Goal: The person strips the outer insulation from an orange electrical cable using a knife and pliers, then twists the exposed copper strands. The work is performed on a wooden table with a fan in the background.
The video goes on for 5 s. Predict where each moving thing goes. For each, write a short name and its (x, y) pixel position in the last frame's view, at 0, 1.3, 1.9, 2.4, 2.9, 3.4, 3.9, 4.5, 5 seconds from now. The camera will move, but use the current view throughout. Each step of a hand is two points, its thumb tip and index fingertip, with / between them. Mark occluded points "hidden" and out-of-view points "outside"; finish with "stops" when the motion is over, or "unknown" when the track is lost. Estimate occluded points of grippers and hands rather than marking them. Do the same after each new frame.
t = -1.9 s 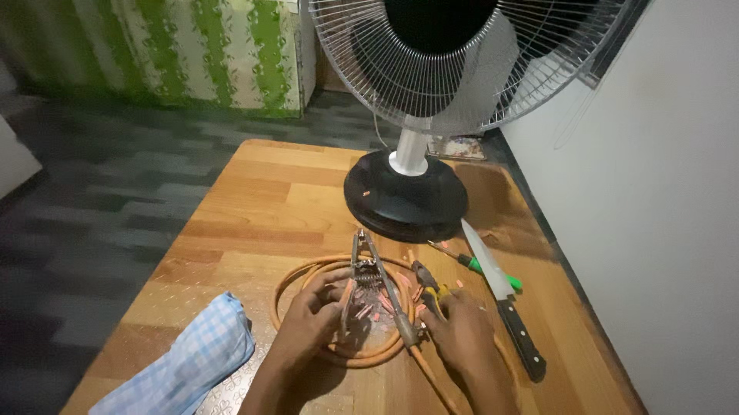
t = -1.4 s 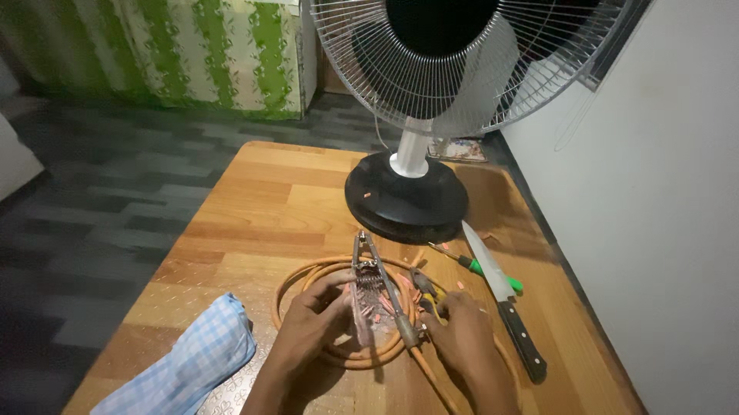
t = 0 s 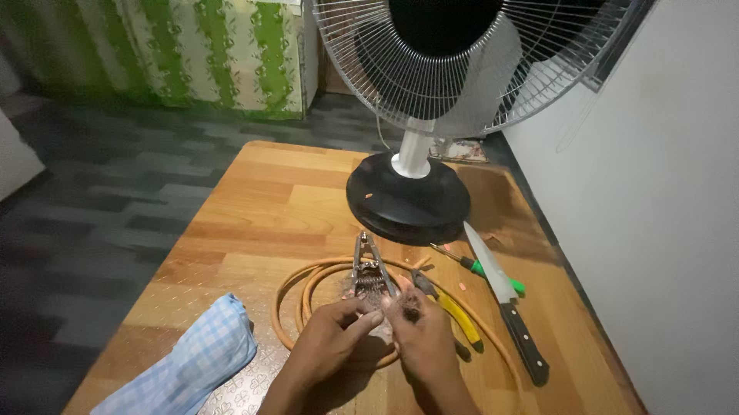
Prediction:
left hand: (374, 318)/(372, 326) (387, 321)/(391, 309) (382, 318)/(390, 323) (380, 318)/(381, 326) (382, 320)/(388, 337) (379, 320)/(385, 319) (384, 319)/(390, 321) (372, 312)/(382, 316) (386, 329)/(388, 316)
right hand: (388, 304)/(389, 301) (402, 291)/(396, 316) (398, 315)/(409, 260) (405, 293)/(408, 315) (386, 326)/(386, 287) (389, 322)/(393, 326) (405, 287)/(395, 317) (391, 319)/(381, 311) (403, 293)/(395, 324)

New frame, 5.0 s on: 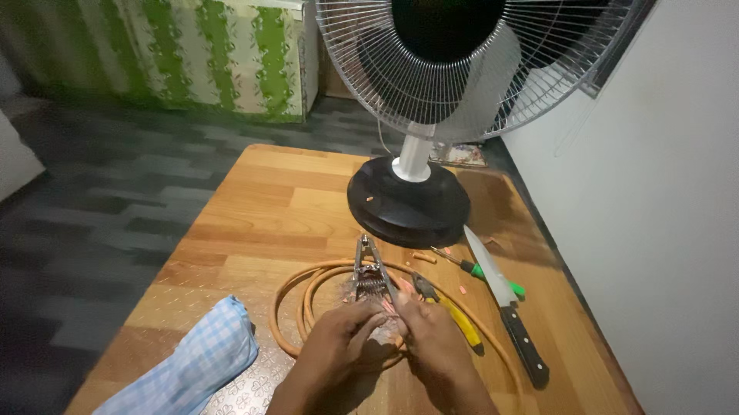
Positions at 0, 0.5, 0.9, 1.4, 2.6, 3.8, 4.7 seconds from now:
left hand: (386, 333)/(388, 321) (374, 317)/(382, 318) (378, 321)/(382, 320) (376, 315)/(381, 321) (385, 341)/(383, 318) (374, 318)/(381, 322) (368, 314)/(375, 321)
right hand: (403, 298)/(395, 328) (391, 323)/(389, 303) (399, 310)/(397, 313) (401, 321)/(401, 287) (404, 300)/(400, 321) (395, 304)/(400, 324) (387, 316)/(384, 310)

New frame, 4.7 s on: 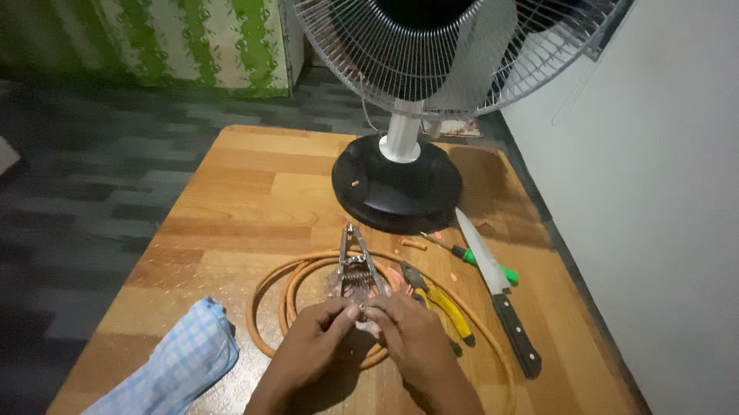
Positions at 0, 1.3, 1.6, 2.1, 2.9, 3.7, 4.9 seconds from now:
left hand: (355, 312)/(363, 318) (348, 291)/(353, 303) (354, 304)/(359, 302) (343, 294)/(356, 297) (344, 295)/(349, 294) (356, 303)/(357, 291) (347, 307)/(350, 301)
right hand: (374, 316)/(372, 308) (373, 300)/(364, 284) (369, 301)/(360, 292) (362, 296)/(350, 290) (373, 289)/(361, 291) (377, 285)/(370, 272) (366, 301)/(350, 287)

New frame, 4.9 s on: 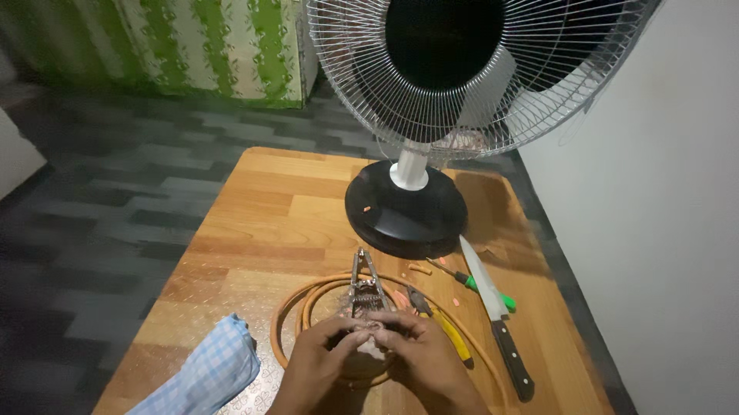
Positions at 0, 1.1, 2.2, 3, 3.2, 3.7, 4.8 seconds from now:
left hand: (362, 337)/(364, 331) (370, 337)/(359, 320) (366, 338)/(375, 343) (362, 339)/(373, 329) (363, 337)/(372, 330) (366, 335)/(367, 328) (358, 333)/(365, 326)
right hand: (379, 334)/(365, 319) (380, 330)/(374, 321) (379, 331)/(371, 324) (386, 325)/(380, 309) (382, 323)/(380, 312) (379, 325)/(372, 319) (382, 328)/(371, 313)

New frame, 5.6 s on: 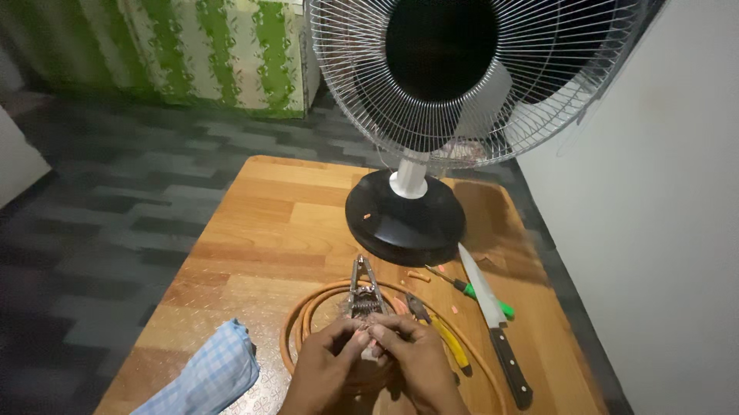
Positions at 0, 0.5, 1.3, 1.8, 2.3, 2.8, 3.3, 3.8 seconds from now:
yellow and black pliers: (439, 329) (433, 326) (453, 315) (437, 317) (392, 329) (386, 328) (385, 333) (389, 337)
left hand: (365, 335)/(371, 332) (362, 332)/(367, 328) (346, 324)/(350, 317) (338, 328)/(342, 322) (334, 326)/(338, 320) (337, 328)/(337, 320) (342, 337)/(340, 334) (344, 342)/(344, 337)
right hand: (377, 330)/(370, 321) (421, 340)/(432, 326) (471, 330)/(457, 326) (424, 329)/(433, 326) (411, 378)/(393, 324) (403, 378)/(384, 320) (401, 385)/(386, 332) (405, 383)/(388, 335)

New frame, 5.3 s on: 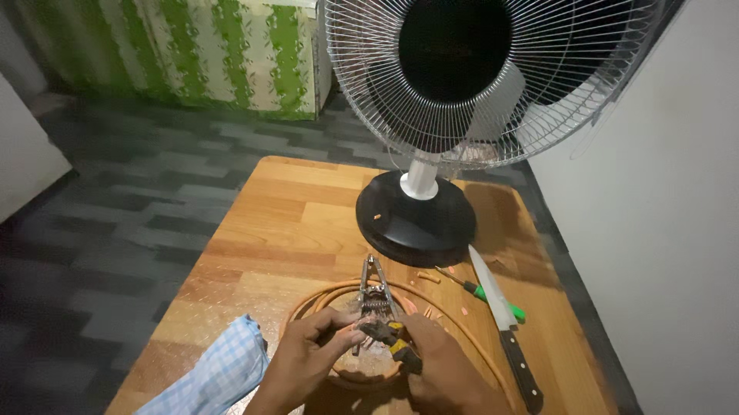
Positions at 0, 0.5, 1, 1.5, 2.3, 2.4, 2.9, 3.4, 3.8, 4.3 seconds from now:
yellow and black pliers: (397, 340) (404, 338) (409, 354) (388, 394) (399, 395) stops
coiled orange electrical cable: (331, 293) (330, 290) (332, 293) (331, 294) (332, 292) (332, 292) (333, 292) (333, 292) (332, 297) (354, 286)
metal spring clamp: (376, 304) (376, 304) (376, 304) (376, 304) (376, 304) (376, 304) (379, 304) (376, 299) (358, 300) (320, 279)
left hand: (358, 335)/(363, 325) (351, 320)/(346, 320) (366, 338)/(358, 330) (364, 357)/(356, 343) (381, 346)/(366, 340) (382, 347)/(374, 340) (407, 349)/(397, 351) (398, 337)/(400, 333) (393, 329)/(395, 318) (368, 311)/(361, 289)
right hand: (393, 364)/(391, 332) (424, 372)/(411, 301) (400, 378)/(404, 328) (389, 401)/(386, 365) (418, 374)/(418, 353) (429, 367)/(424, 344) (424, 353)/(423, 357) (419, 340)/(416, 345) (410, 326)/(407, 321) (379, 382)/(383, 366)

